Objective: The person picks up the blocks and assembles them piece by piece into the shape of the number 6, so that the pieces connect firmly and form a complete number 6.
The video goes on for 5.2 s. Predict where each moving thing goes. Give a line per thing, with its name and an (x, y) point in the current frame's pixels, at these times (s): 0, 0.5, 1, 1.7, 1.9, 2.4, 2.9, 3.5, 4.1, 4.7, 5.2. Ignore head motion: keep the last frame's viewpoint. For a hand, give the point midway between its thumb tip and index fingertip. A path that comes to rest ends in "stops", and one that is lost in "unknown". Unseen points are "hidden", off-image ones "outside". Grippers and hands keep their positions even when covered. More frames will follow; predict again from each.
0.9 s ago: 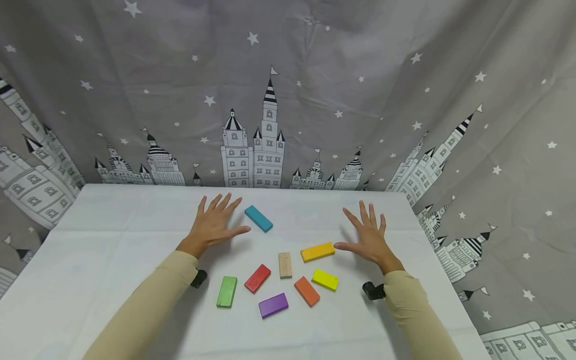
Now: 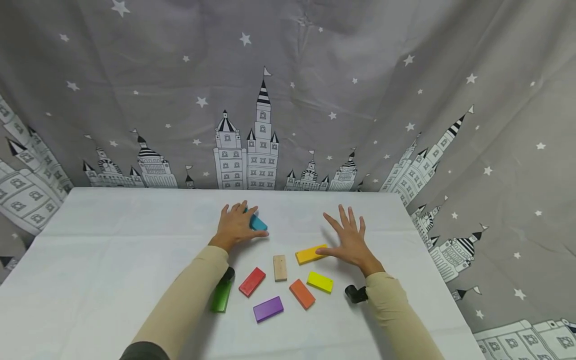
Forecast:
blue block: (255, 221) (256, 221) (251, 225) (242, 225) stops
long golden-yellow block: (312, 254) (312, 254) (312, 254) (312, 254) (312, 254) (312, 254) (312, 254) (312, 254) (311, 253) (309, 247) (301, 239)
left hand: (251, 219) (251, 223) (248, 227) (234, 224) (233, 225) stops

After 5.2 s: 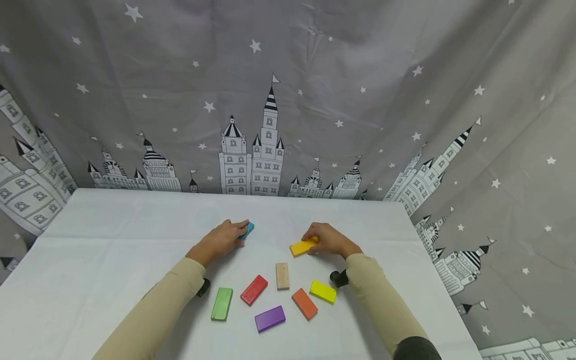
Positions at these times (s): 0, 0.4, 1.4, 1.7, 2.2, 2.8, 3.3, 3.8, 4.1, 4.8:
long golden-yellow block: (305, 246) (299, 239) (277, 221) (270, 217) (262, 216) stops
right hand: (294, 246) (288, 239) (268, 222) (260, 217) (253, 216) (252, 216) (260, 216) (270, 237) (271, 253) (270, 279)

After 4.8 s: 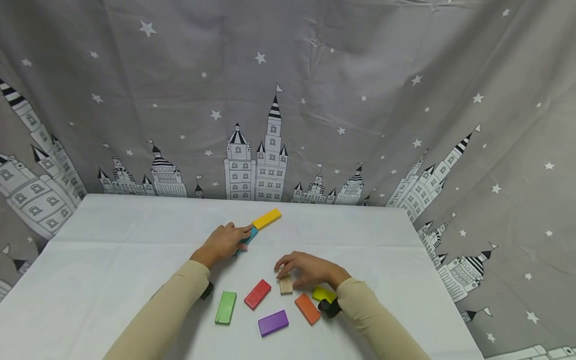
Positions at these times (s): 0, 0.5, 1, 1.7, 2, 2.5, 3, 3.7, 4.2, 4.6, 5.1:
natural wood block: (285, 281) (287, 279) (281, 270) (261, 267) (255, 266) (246, 263) stops
right hand: (274, 282) (277, 277) (271, 269) (251, 267) (245, 266) (236, 263) (234, 260) (235, 260) (235, 259) (235, 260) (257, 256)

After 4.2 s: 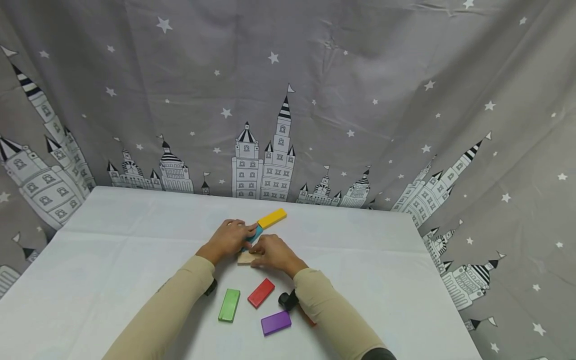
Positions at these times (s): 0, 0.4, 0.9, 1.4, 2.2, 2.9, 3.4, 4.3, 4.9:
short bright yellow block: (329, 298) (329, 298) (329, 298) (329, 298) (329, 295) (314, 274) (299, 264) (278, 257) (275, 257)
right hand: (240, 257) (240, 258) (262, 255) (298, 278) (315, 293) (301, 273) (286, 263) (266, 256) (263, 256)

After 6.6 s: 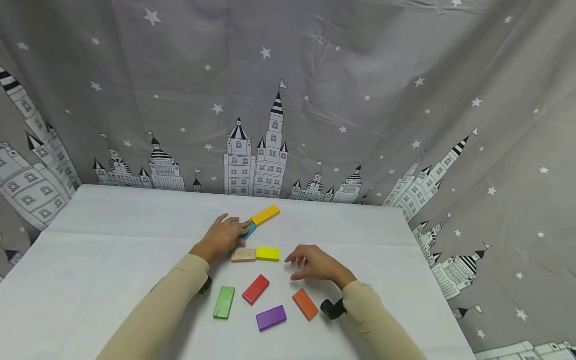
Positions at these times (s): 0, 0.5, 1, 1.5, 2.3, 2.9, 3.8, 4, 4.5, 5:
orange block: (305, 304) (305, 304) (306, 303) (306, 297) (296, 270) (292, 261) stops
right hand: (277, 270) (287, 299) (288, 303) (288, 295) (280, 269) (277, 260) (275, 258) (275, 258) (276, 257) (252, 283)

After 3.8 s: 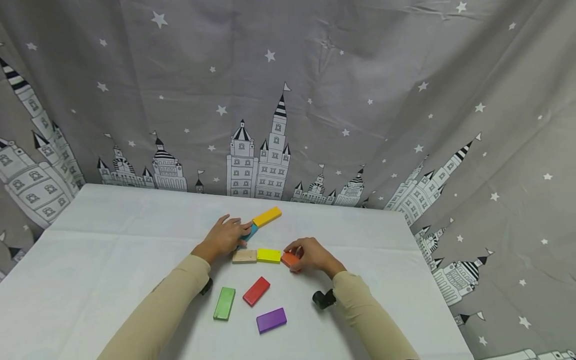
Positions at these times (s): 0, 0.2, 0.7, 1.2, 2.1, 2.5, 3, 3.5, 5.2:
red block: (256, 291) (256, 291) (256, 291) (256, 291) (255, 292) (261, 290) (272, 288) (281, 287) (292, 288)
right hand: (276, 260) (276, 260) (277, 259) (252, 284) (239, 298) (244, 295) (254, 292) (263, 290) (274, 292)

